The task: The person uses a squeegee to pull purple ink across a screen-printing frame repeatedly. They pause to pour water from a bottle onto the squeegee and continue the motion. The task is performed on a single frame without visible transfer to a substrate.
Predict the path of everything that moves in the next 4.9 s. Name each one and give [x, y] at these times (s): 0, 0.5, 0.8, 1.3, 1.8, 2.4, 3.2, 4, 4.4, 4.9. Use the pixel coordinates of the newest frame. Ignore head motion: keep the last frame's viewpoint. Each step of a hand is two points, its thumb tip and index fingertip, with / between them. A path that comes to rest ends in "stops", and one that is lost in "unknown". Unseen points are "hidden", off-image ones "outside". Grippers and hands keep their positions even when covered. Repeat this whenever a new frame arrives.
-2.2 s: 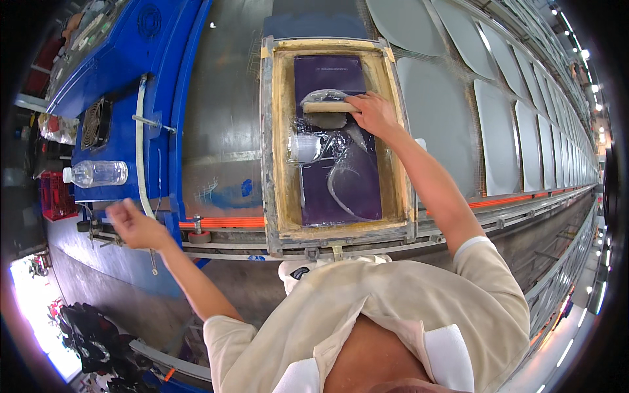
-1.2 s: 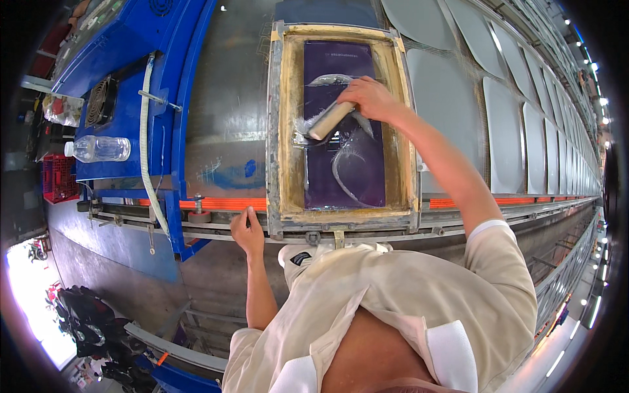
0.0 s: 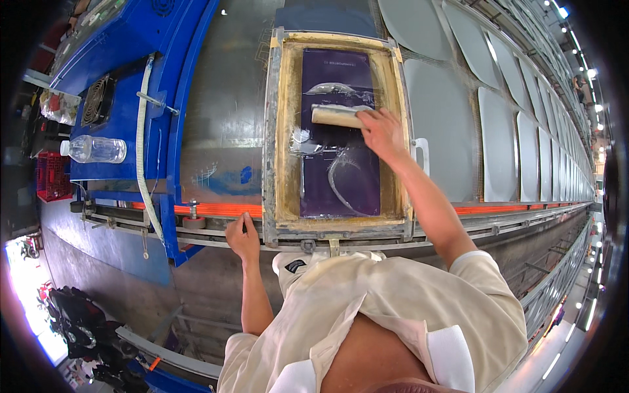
wooden-handled squeegee: [340, 117] [333, 124] [350, 122] [343, 120] [348, 108] [342, 100] [359, 114] [346, 101] [348, 87] [346, 142]
left hand: [246, 215]/[246, 217] [301, 166]/[292, 149] [337, 127]/[337, 119] [329, 124]/[331, 114] [332, 110]/[335, 104] [327, 103]/[331, 96] [348, 104]/[365, 110] [328, 104]/[335, 98] [334, 92]/[339, 86] [327, 145]/[336, 135]
right hand: [366, 127]/[359, 115] [357, 130]/[350, 120] [372, 131]/[376, 115] [448, 214]/[447, 212] [445, 213]/[445, 212] stops

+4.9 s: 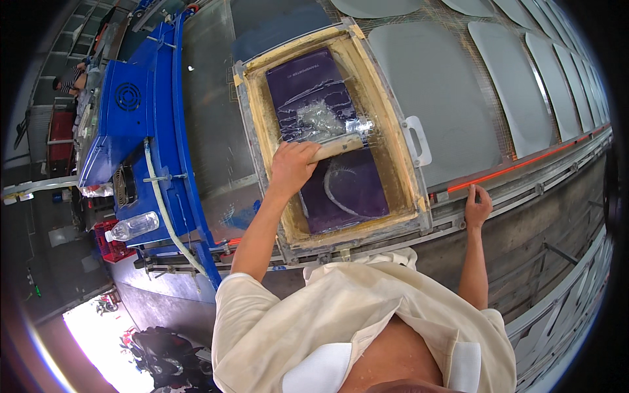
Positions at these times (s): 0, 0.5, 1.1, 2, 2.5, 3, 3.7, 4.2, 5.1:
wooden-handled squeegee: [332, 149] [328, 133] [336, 153] [323, 119] [318, 108] [324, 122] [317, 100] [323, 112] [323, 104]
left hand: [315, 159]/[318, 147] [315, 145]/[316, 133] [316, 165]/[321, 152] [305, 132]/[308, 118] [304, 119]/[307, 107] [307, 134]/[311, 122] [303, 114]/[306, 100] [307, 122]/[312, 113] [307, 117]/[310, 105]

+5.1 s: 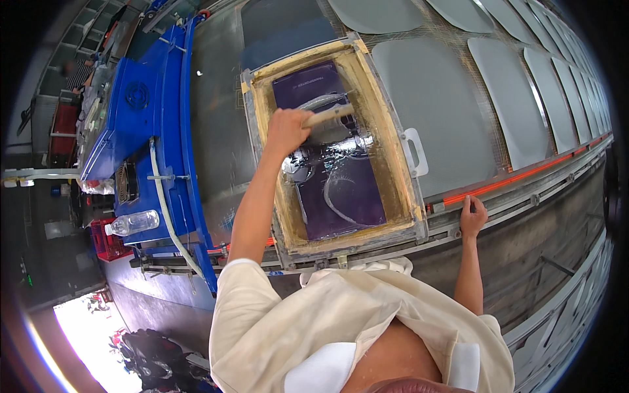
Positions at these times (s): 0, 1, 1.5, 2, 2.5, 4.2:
wooden-handled squeegee: [324, 116] [324, 129] [320, 122] [323, 110] [319, 115] [305, 114]
left hand: [309, 128]/[313, 117] [309, 142]/[312, 131] [306, 130]/[308, 120] [309, 122]/[312, 113] [305, 125]/[307, 116] [150, 220]/[139, 223]
right hand: [467, 196]/[467, 197] [467, 195]/[468, 197] [466, 196]/[466, 196] [467, 195]/[467, 196] [467, 194]/[468, 196] [325, 112]/[321, 105]

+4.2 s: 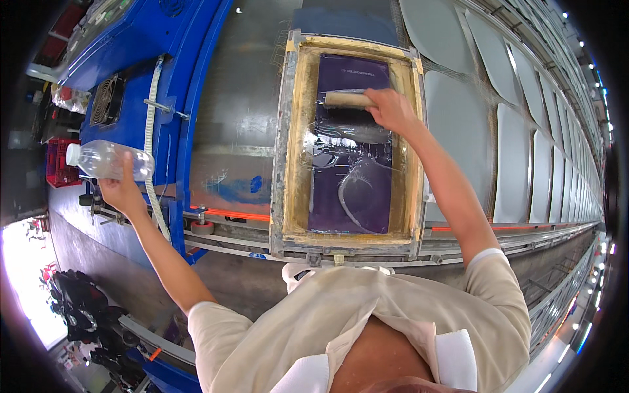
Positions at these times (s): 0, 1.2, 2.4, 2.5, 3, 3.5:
wooden-handled squeegee: [351, 100] [367, 90] [345, 115] [349, 105] [343, 116] [345, 115]
clear plastic water bottle: [111, 161] [332, 119] [128, 136] [103, 140] [108, 140] [109, 143]
left hand: [129, 152]/[112, 151] [306, 128]/[318, 105] [153, 133]/[130, 125] [120, 129]/[104, 129] [121, 128]/[106, 133] [153, 130]/[116, 137]
right hand: [371, 108]/[370, 100] [384, 105]/[385, 99] [366, 122]/[364, 115] [367, 114]/[364, 107] [363, 120]/[356, 106] [361, 121]/[359, 111]

